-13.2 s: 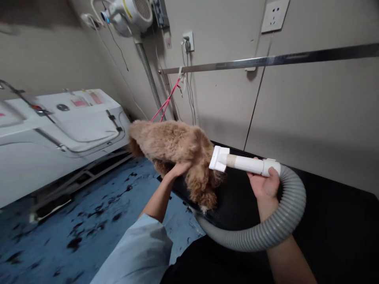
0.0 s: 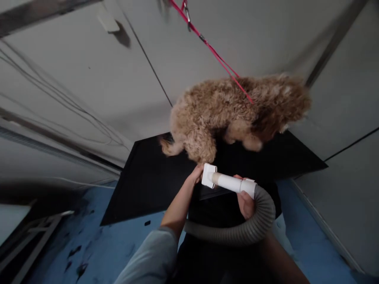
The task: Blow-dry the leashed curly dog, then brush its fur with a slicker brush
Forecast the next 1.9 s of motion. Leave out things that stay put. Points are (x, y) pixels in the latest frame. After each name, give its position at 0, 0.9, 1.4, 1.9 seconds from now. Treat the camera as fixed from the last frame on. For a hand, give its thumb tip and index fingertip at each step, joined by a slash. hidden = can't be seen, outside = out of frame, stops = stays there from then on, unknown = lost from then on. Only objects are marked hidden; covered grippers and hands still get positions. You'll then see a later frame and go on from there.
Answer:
white blow-dryer nozzle with gray ribbed hose: (242, 186) (285, 181) (293, 183) (329, 200)
curly brown dog: (231, 109) (313, 108) (355, 111) (357, 124)
left hand: (213, 162)/(210, 164) (252, 156)/(250, 153) (254, 158)/(250, 158) (265, 159)/(264, 154)
right hand: (242, 188)/(245, 179) (288, 181)/(290, 179) (296, 182)/(300, 181) (329, 199)/(335, 197)

